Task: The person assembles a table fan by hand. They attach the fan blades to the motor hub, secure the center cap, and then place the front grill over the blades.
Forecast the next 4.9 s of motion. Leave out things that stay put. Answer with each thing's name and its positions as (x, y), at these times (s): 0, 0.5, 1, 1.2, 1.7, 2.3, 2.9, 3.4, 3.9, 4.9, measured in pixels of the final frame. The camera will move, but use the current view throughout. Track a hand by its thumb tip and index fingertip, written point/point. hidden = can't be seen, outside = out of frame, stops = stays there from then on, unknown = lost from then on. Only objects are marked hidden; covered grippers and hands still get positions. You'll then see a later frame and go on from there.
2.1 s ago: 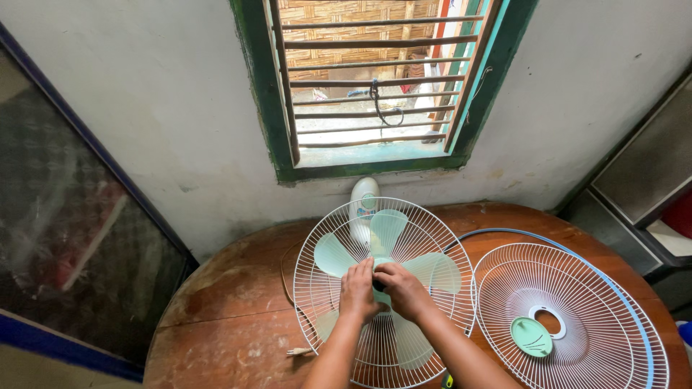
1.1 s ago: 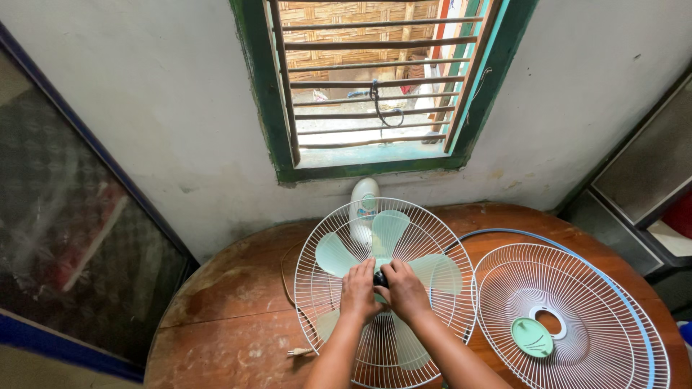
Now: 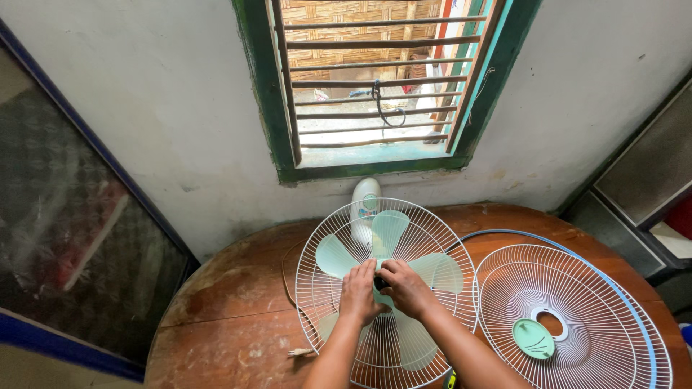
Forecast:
left hand: (387, 311)/(372, 259) (376, 309)/(373, 256) (388, 310)/(374, 263) (387, 308)/(376, 261) (382, 301)/(377, 260) (385, 308)/(377, 260) (383, 306)/(375, 259) (382, 307)/(373, 259) (383, 299)/(371, 259) (371, 253)/(363, 238)
right hand: (383, 294)/(380, 276) (379, 293)/(378, 272) (377, 290)/(382, 269) (378, 290)/(380, 273) (381, 289)/(381, 269) (382, 292)/(379, 269) (381, 290)/(379, 268) (381, 289)/(379, 269) (381, 284)/(385, 263) (390, 252)/(399, 240)

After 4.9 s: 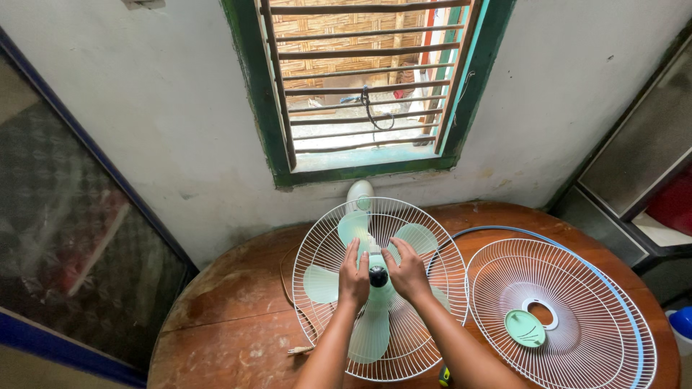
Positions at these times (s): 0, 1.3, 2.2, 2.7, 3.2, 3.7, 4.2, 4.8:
left hand: (364, 252)/(356, 238) (395, 244)/(391, 231) (470, 253)/(465, 239) (504, 268)/(499, 256) (519, 290)/(511, 279) (510, 305)/(499, 301) (506, 310)/(493, 305) (508, 309)/(498, 307)
right hand: (383, 251)/(392, 239) (434, 245)/(442, 237) (516, 269)/(525, 264) (553, 291)/(561, 290) (564, 315)/(575, 314) (546, 324)/(554, 324) (529, 326)/(540, 326) (529, 327)/(537, 327)

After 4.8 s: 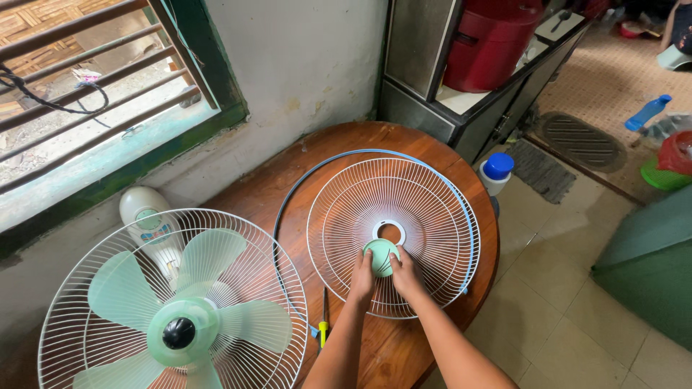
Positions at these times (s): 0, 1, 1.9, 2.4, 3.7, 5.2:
round mint-green center cap: (381, 257) (321, 239) (231, 269) (219, 282) (254, 297) (390, 237)
left hand: (368, 249)/(362, 246) (300, 243)/(293, 226) (224, 274)/(212, 249) (203, 284)/(198, 266) (249, 293)/(246, 278) (345, 247)/(327, 235)
right hand: (391, 254)/(399, 245) (345, 233)/(348, 219) (262, 257)/(261, 244) (249, 270)/(250, 254) (273, 284)/(274, 277) (402, 232)/(397, 239)

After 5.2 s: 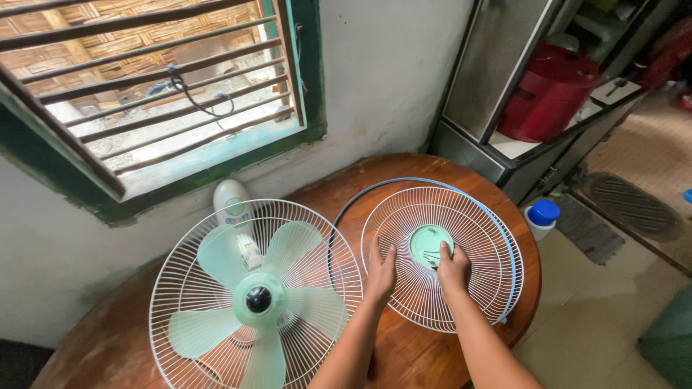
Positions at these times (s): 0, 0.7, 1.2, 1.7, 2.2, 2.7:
round mint-green center cap: (431, 246) (443, 254) (447, 254) (456, 244) (419, 216) (340, 214)
white wire front grill: (440, 257) (440, 257) (438, 251) (454, 239) (395, 217) (284, 238)
left hand: (392, 247)/(376, 237) (384, 284)/(367, 279) (381, 276)/(371, 269) (385, 262)/(380, 245) (319, 260)/(306, 235) (213, 305)/(199, 279)
right hand: (443, 244)/(437, 251) (455, 251)/(450, 255) (458, 252)/(452, 257) (468, 243)/(464, 249) (431, 213)/(427, 214) (350, 207)/(348, 205)

